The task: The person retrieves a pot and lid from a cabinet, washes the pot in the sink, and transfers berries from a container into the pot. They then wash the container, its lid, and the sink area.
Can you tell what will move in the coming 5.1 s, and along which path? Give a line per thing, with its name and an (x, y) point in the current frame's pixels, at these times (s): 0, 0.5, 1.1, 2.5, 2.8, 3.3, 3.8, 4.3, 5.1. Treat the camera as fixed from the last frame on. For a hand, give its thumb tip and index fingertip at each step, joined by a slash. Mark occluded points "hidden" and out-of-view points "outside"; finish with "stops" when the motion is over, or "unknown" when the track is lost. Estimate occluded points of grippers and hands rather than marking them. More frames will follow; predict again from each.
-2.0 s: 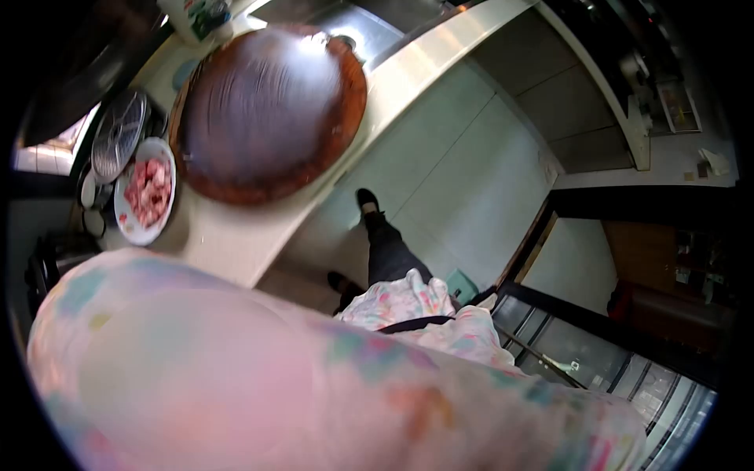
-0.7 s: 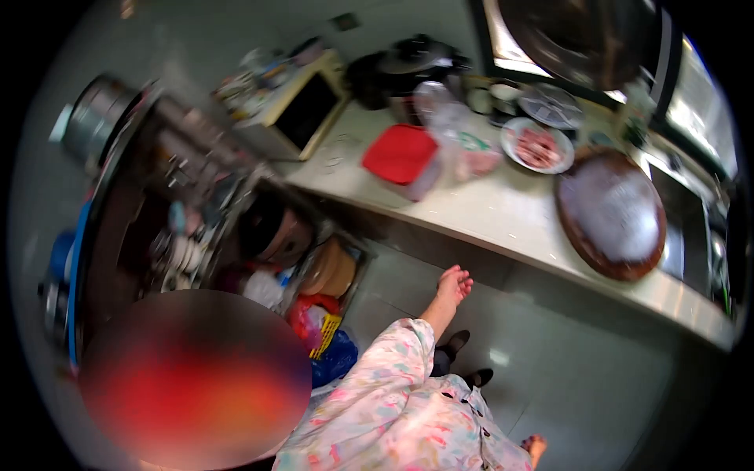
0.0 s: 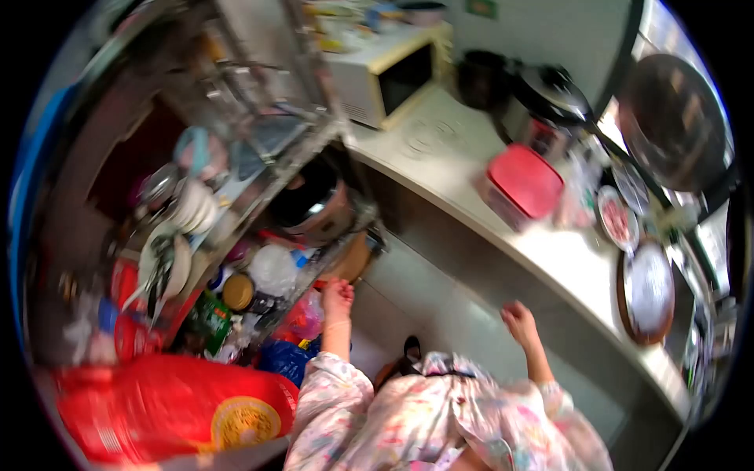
steel saucepan with black handle: hidden hidden hidden (536, 306) (536, 306) (536, 306) (536, 306) (521, 295) (500, 308)
grey cabinet door: (542, 309) (573, 324) (600, 381) (514, 429) stops
left hand: (337, 282)/(334, 278) (366, 307)/(366, 306) (550, 340)/(552, 332) (481, 314)/(479, 312) (510, 296)/(506, 291) (510, 290)/(511, 292) (513, 271)/(513, 275) (528, 263)/(530, 264) (514, 272)/(514, 271)
right hand: (504, 312)/(506, 309) (581, 314)/(583, 309) (574, 398)/(569, 404) (536, 361)/(537, 361) (510, 343)/(510, 342) (496, 376)/(495, 375) (535, 325)/(539, 326) (514, 303)/(517, 311) (503, 318)/(510, 315)

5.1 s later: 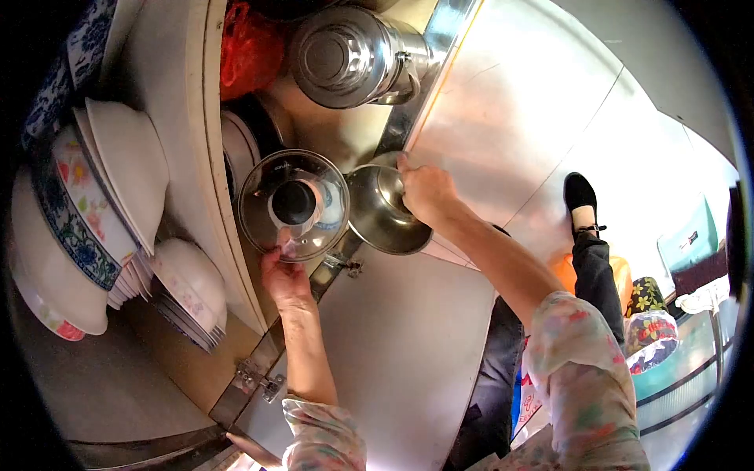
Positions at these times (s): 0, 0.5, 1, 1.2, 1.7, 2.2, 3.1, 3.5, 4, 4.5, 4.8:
steel saucepan with black handle: (386, 208) (544, 299) hidden hidden hidden hidden hidden hidden hidden hidden hidden
glass pot lid with black knob: (293, 205) (478, 351) hidden hidden (148, 465) (156, 462) stops
left hand: (276, 248)/(276, 239) (382, 333)/(395, 302) unknown
right hand: (414, 191)/(403, 156) (591, 295)/(591, 253) unknown

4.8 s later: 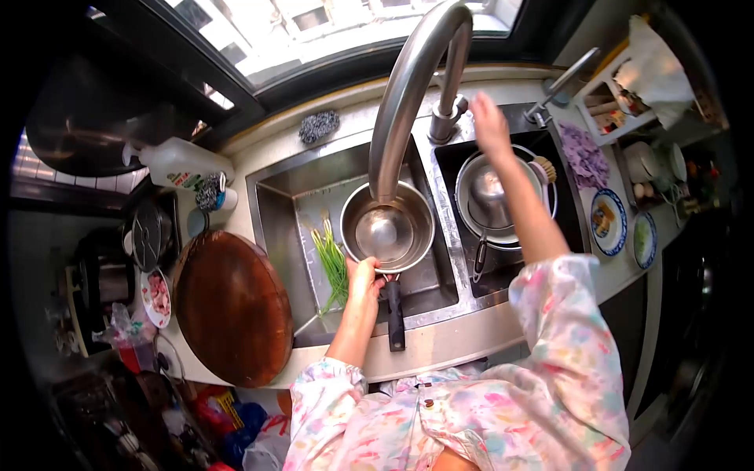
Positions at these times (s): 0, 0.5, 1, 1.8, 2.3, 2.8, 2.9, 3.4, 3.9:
left hand: (378, 262)/(372, 246) (382, 251)/(380, 243) (374, 246)/(343, 240) (375, 241)/(391, 251) (381, 267)/(373, 247) (261, 214)/(241, 209) (215, 204)/(193, 198) (210, 196)/(199, 194) (204, 197)/(192, 202)
right hand: (472, 100)/(476, 94) (461, 123)/(462, 121) (389, 224)/(383, 220) (383, 256)/(381, 255) (384, 264)/(389, 263) (364, 257)/(360, 252) stops

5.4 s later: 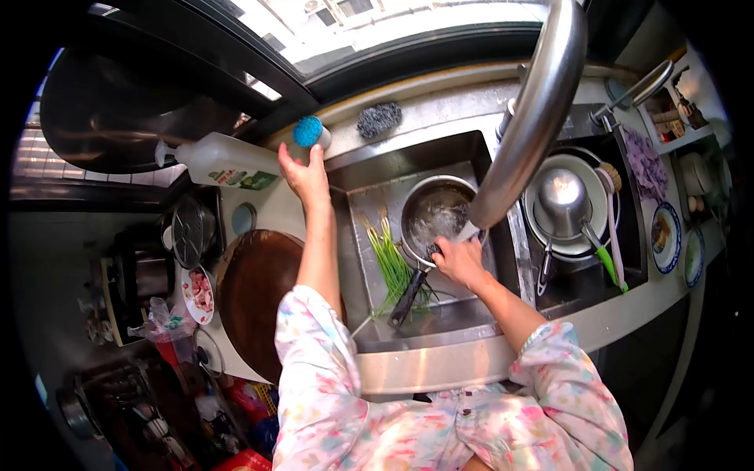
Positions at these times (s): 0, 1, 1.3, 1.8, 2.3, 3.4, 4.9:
steel saucepan with black handle: (443, 221) (453, 245) (455, 248) (457, 258) (457, 271) (462, 264) (383, 239)
steel wool scourer: (434, 251) hidden hidden hidden hidden hidden (470, 97)
left hand: (317, 146)/(282, 144) (432, 292)/(414, 265) (436, 296)/(422, 278) (434, 309)/(416, 281) (428, 316)/(417, 290) (435, 309)/(421, 285) (406, 334)/(390, 293)
right hand: (437, 254)/(438, 243) (464, 240)/(465, 234) (428, 276)/(428, 267) (426, 283)/(420, 277) (478, 279)/(480, 273) (431, 241)/(437, 232) (469, 122)/(468, 98)

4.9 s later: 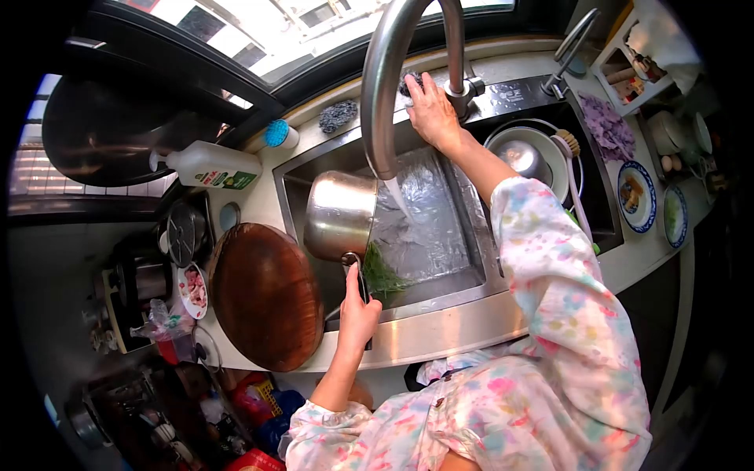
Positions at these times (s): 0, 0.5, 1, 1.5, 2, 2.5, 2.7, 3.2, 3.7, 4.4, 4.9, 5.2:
steel saucepan with black handle: (342, 217) (385, 221) (400, 240) (406, 239) (404, 248) (406, 248) (405, 242) (427, 249) (428, 248) (434, 252) (422, 239) (394, 237)
steel wool scourer: (411, 85) (396, 151) (381, 217) (397, 217) (414, 217) (420, 258) (422, 255) (405, 234) (404, 230) (401, 181) (398, 147) (396, 128)
left hand: (370, 302)/(353, 265) (382, 308)/(379, 267) (423, 301)/(411, 264) (419, 305)/(414, 269) (392, 300)/(404, 271) (395, 297)/(384, 282) (410, 285)/(409, 264) (416, 296)/(418, 269) (415, 297)/(419, 270) (413, 297)/(415, 272) (413, 288)/(410, 264) (390, 298)/(385, 271)
right hand: (411, 106)/(407, 86) (407, 111)/(401, 105) (379, 226)/(384, 212) (401, 197)/(409, 188) (410, 215)/(409, 201) (420, 266)/(414, 250) (422, 266)/(415, 251) (407, 244)/(408, 220) (408, 237)/(410, 219) (424, 203)/(431, 195) (424, 199)/(422, 189) (406, 133)/(395, 119)

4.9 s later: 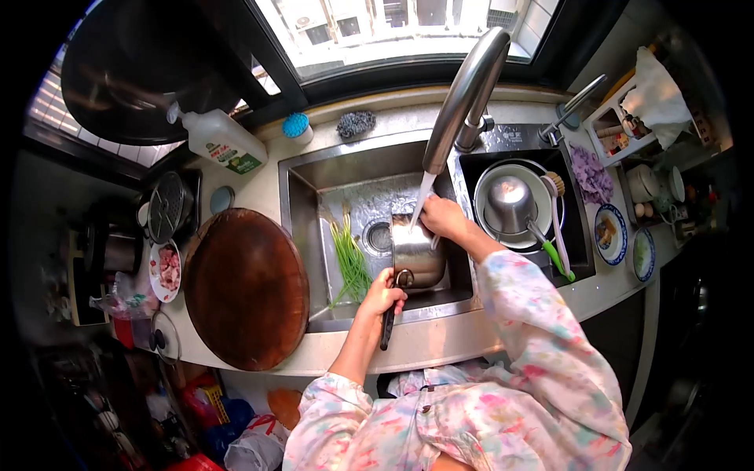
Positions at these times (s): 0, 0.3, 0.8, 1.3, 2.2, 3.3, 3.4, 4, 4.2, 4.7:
steel saucepan with black handle: (418, 251) (396, 243) (377, 241) (378, 251) (382, 270) (473, 249) (519, 220) (538, 170) (531, 176) (539, 168)
steel wool scourer: (412, 162) (413, 145) (404, 112) (404, 112) (321, 121) (295, 122) (295, 122) (295, 122) (295, 122) hidden
left hand: (405, 295)/(403, 272) (387, 300)/(383, 275) (374, 306)/(372, 291) (369, 322)/(372, 310) (371, 338)/(371, 315) (437, 333)/(440, 297) (480, 297)/(505, 269) (520, 222)/(528, 191) (522, 223)/(498, 202) (545, 234)/(536, 222)
right hand: (425, 214)/(423, 205) (421, 151)/(414, 136) (497, 112)/(498, 112) (474, 117)/(484, 103) (334, 127)/(326, 110) (561, 173)/(564, 160) (561, 152)/(569, 140) (553, 149)/(549, 142) (547, 148)/(547, 144) (543, 141)/(544, 139)

